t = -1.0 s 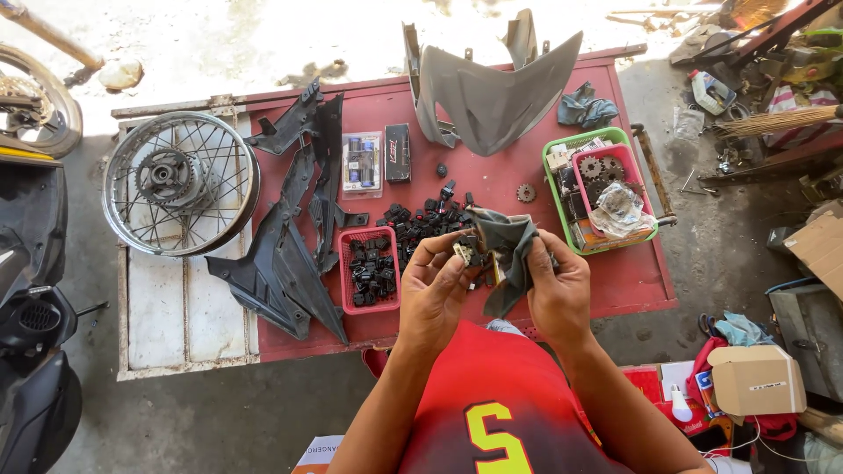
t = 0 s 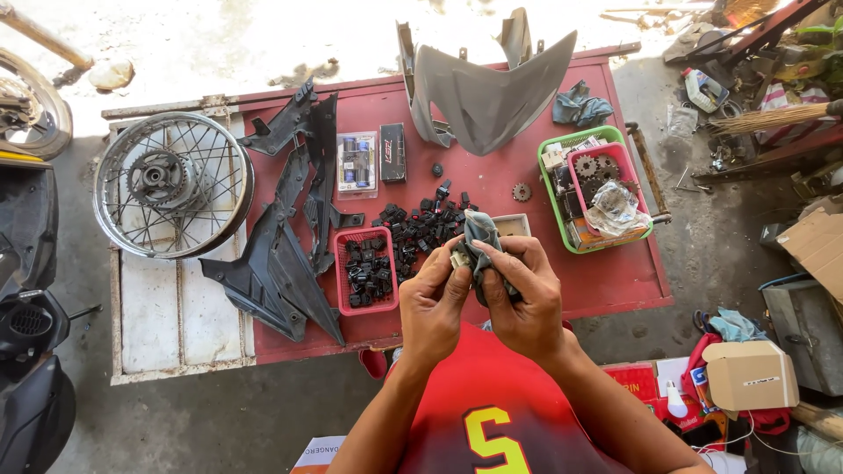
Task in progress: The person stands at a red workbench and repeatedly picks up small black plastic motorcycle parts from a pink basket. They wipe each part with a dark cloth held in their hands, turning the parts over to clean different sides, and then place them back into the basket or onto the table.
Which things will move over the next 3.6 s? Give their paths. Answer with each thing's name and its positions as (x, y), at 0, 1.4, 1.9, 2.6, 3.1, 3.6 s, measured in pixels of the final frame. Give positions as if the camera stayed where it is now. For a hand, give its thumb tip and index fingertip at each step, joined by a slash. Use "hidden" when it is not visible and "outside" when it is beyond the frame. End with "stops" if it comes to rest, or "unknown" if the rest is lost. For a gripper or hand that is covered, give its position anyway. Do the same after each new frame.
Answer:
small black motorcycle switch with white connector: (462, 257) (467, 265) (478, 275) (471, 277) stops
dark gray cloth: (486, 252) (497, 265) (501, 278) (498, 270) stops
left hand: (472, 267)/(469, 235) (478, 277)/(464, 242) (485, 286)/(475, 261) (484, 287)/(468, 259) (486, 295)/(458, 257) (486, 296)/(460, 261)
right hand: (486, 268)/(474, 241) (507, 265)/(487, 252) (493, 265)/(488, 270) (496, 268)/(488, 265) (482, 284)/(480, 270) (481, 283)/(484, 265)

